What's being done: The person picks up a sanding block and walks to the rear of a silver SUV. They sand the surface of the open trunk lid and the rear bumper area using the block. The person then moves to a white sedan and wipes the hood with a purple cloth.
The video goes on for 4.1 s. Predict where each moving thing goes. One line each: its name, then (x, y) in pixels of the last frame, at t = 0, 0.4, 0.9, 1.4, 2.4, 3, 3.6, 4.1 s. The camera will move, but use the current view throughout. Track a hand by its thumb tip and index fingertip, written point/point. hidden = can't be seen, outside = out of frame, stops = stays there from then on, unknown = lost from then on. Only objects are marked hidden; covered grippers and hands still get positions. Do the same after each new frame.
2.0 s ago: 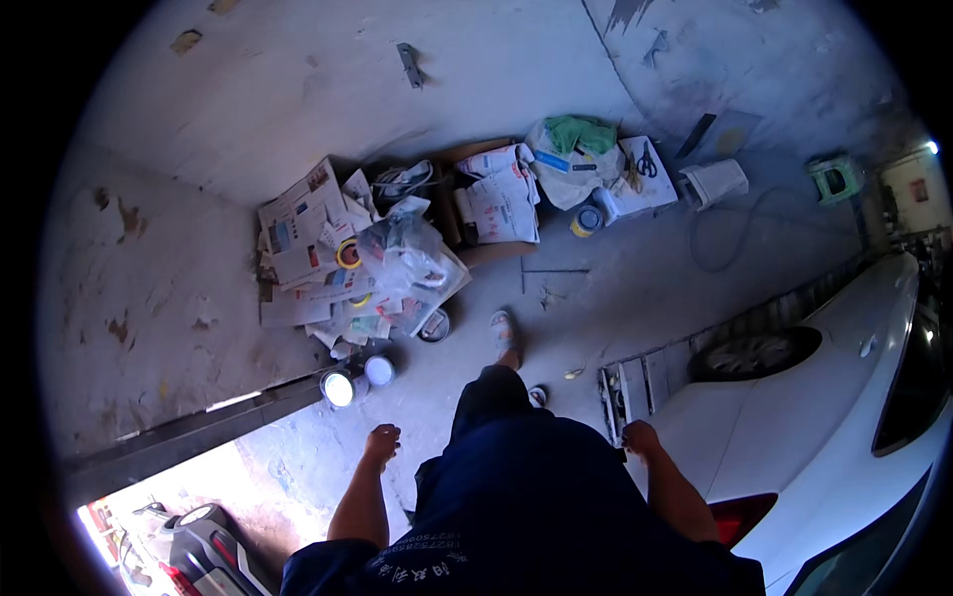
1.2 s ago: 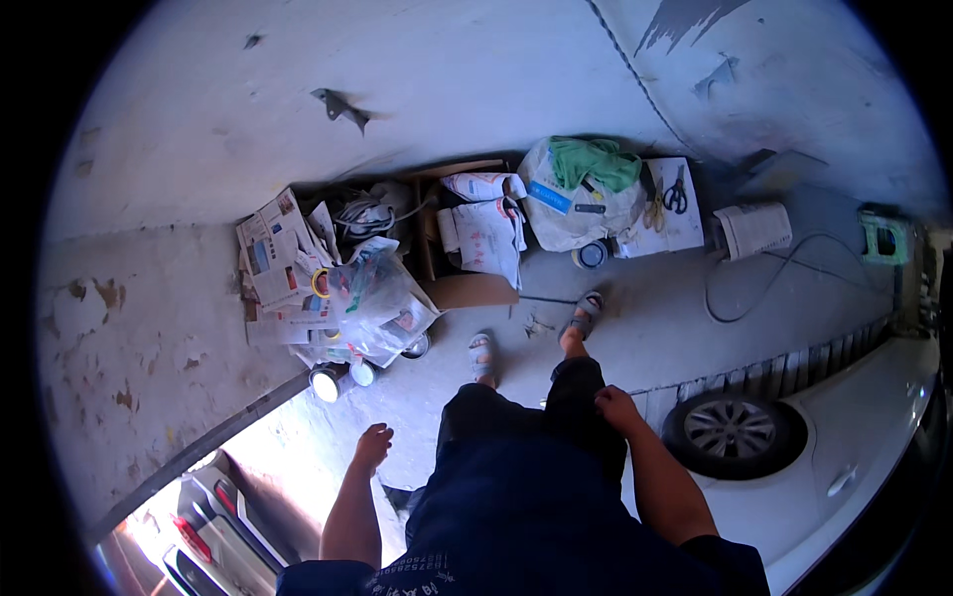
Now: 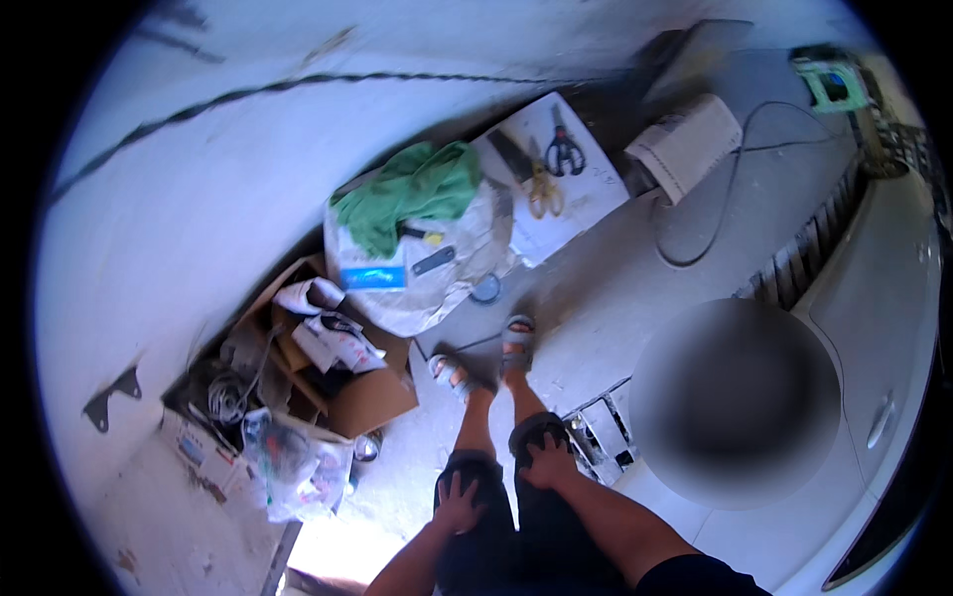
left hand: (484, 505)/(474, 481) (470, 500)/(468, 489) (464, 507)/(463, 502) (469, 539)/(467, 536) (474, 506)/(467, 496) (484, 462)/(474, 461) (486, 463)/(491, 455) (488, 481)/(489, 471)
right hand: (521, 473)/(529, 446) (523, 460)/(527, 446) (536, 454)/(540, 446) (544, 449)/(549, 434) (440, 498)/(446, 485) (447, 451)/(453, 438) (455, 451)/(458, 438) (472, 456)/(476, 443)

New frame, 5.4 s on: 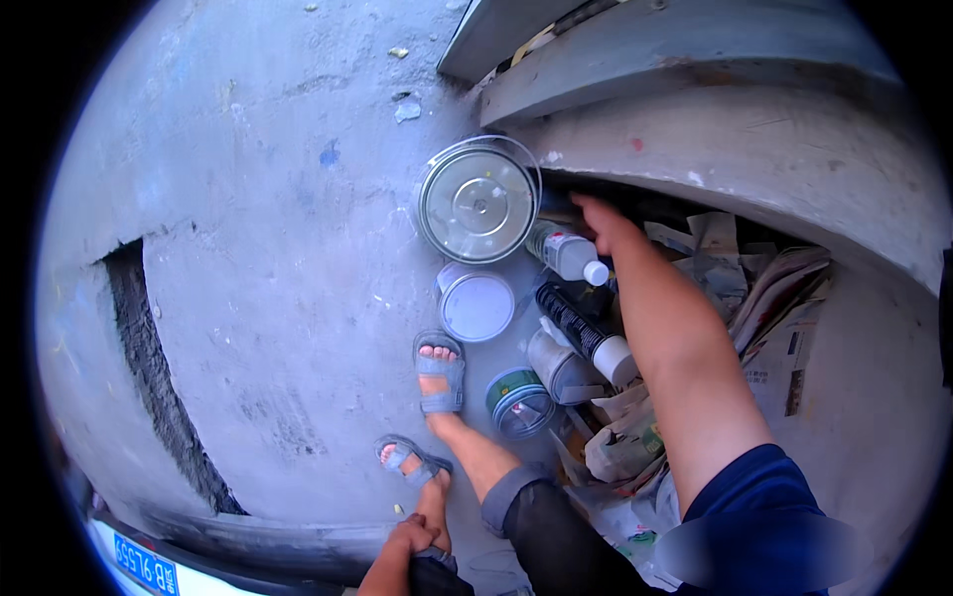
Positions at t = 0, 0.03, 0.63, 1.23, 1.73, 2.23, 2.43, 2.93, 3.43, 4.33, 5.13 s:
left hand: (439, 528)/(422, 518) (440, 527)/(423, 516) (442, 515)/(431, 501) unknown
right hand: (571, 195)/(569, 205) (580, 194)/(579, 203) (638, 252)/(632, 238) unknown

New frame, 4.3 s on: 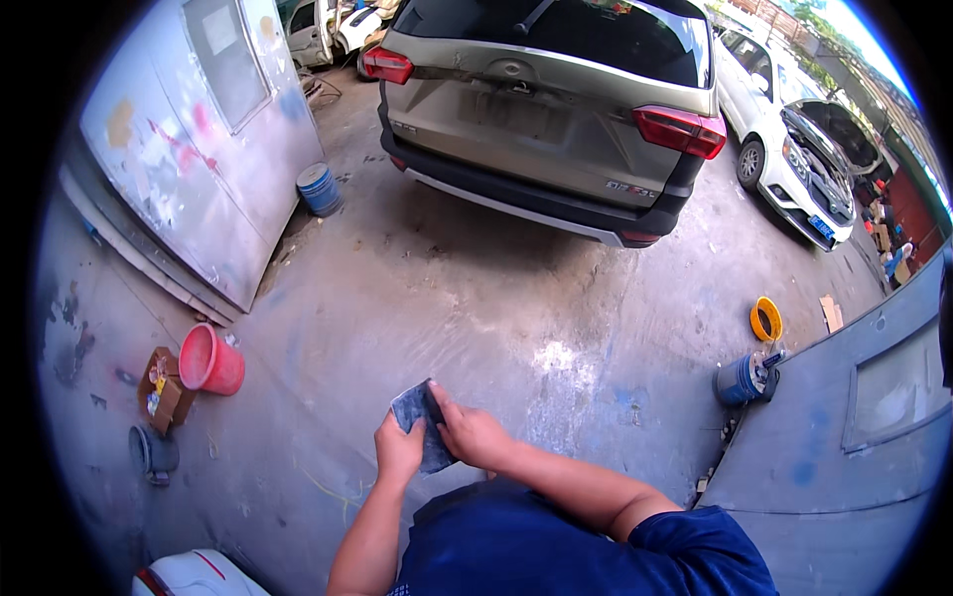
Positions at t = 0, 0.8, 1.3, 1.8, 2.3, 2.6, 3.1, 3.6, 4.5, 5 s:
gray folded sandpaper sanding block: (423, 423) (370, 259) (370, 211) (369, 176) (358, 154) (365, 142) (390, 148) (399, 135) (433, 116) (447, 65)
left hand: (421, 420)/(413, 405) (368, 254)/(380, 258) (362, 193)/(376, 197) (369, 161)/(372, 165) (361, 137)/(363, 142) (370, 128)/(372, 132) (392, 138)/(392, 137) (409, 132)/(407, 133) (421, 92)/(421, 97) (392, 46)/(395, 39)
right hand: (446, 426)/(435, 388) (385, 290)/(377, 257) (375, 213)/(383, 216) (372, 179)/(379, 181) (365, 152)/(369, 158) (371, 146)/(374, 152) (397, 146)/(400, 154) (391, 139)/(406, 132) (432, 122)/(440, 114) (445, 70)/(457, 60)

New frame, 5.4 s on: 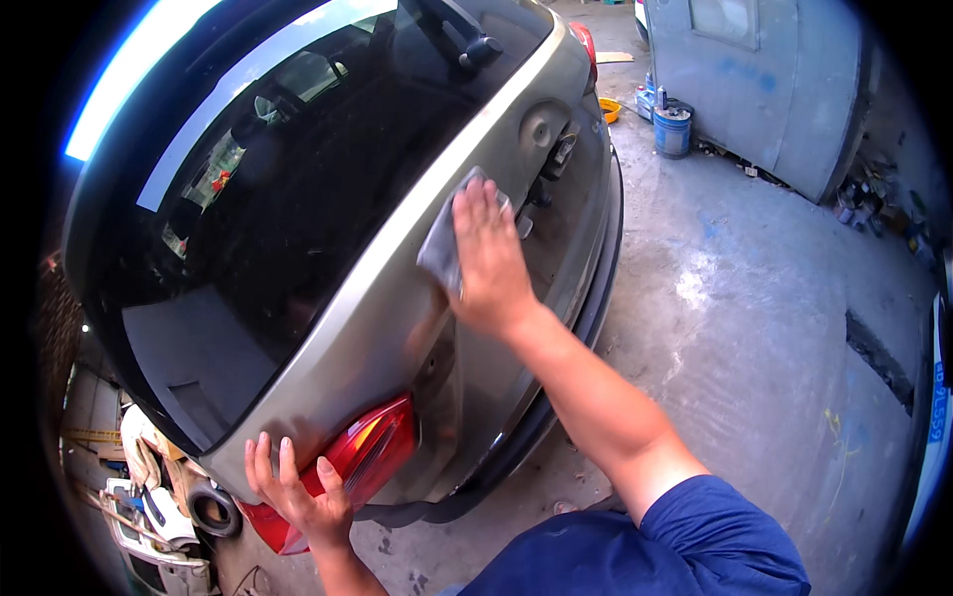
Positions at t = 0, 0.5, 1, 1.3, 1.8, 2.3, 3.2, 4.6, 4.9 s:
gray folded sandpaper sanding block: (450, 237) (428, 320) (439, 219) (437, 229) (399, 322) (417, 280) (438, 296) (438, 281) (461, 236)
right hand: (439, 277)/(461, 205) (425, 329)/(440, 254) (437, 252)/(447, 181) (439, 266)/(443, 196) (416, 317)/(415, 246) (423, 306)/(425, 233) (438, 311)/(460, 239) (432, 330)/(446, 260) (440, 288)/(467, 219)

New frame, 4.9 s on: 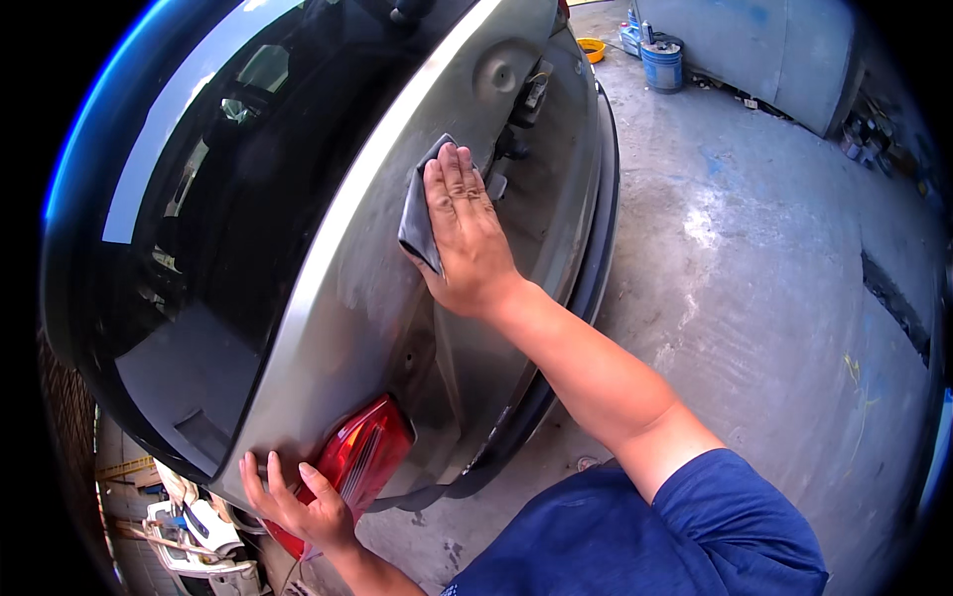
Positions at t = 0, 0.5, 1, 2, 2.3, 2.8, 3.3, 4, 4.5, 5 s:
gray folded sandpaper sanding block: (424, 209) (403, 276) (439, 170) (424, 141) (419, 164) (394, 200) (397, 229) (415, 252) (438, 195) (433, 199)
right hand: (411, 270)/(427, 188) (421, 284)/(423, 209) (435, 218)/(456, 143) (432, 180)/(437, 108) (442, 190)/(435, 124) (418, 201)/(413, 136) (431, 234)/(419, 166) (434, 262)/(444, 193) (417, 217)/(467, 156) (420, 232)/(463, 166)

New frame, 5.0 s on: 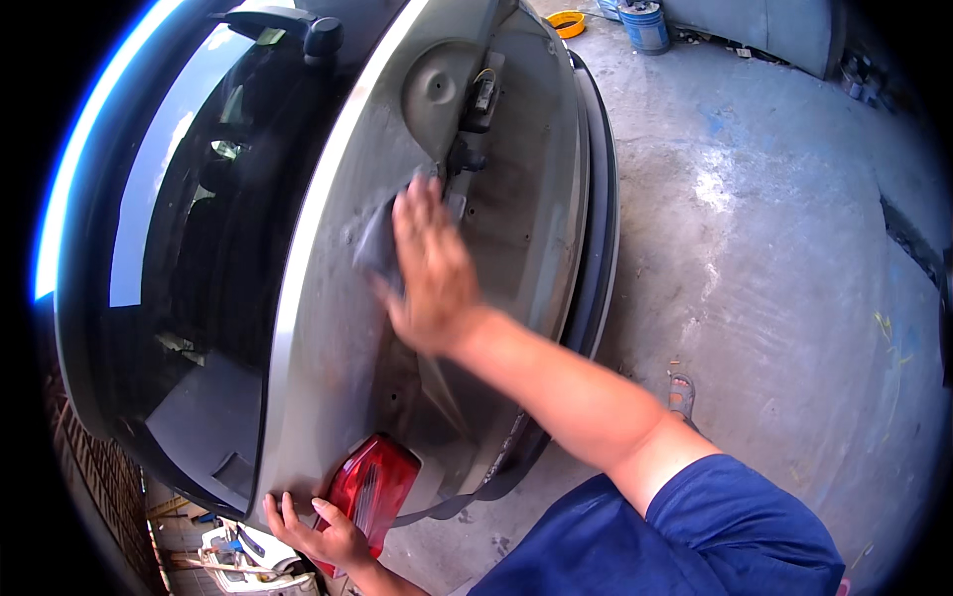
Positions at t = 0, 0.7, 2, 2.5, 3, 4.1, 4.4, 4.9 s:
gray folded sandpaper sanding block: (384, 241) (383, 295) (371, 320) (370, 398) (408, 242) (443, 347) (418, 350) (412, 334)
right hand: (380, 276)/(407, 200) (375, 339)/(399, 262) (387, 358)/(388, 284) (366, 411)/(374, 337) (402, 291)/(419, 232) (430, 314)/(425, 298) (407, 301)/(404, 325) (403, 275)/(405, 300)

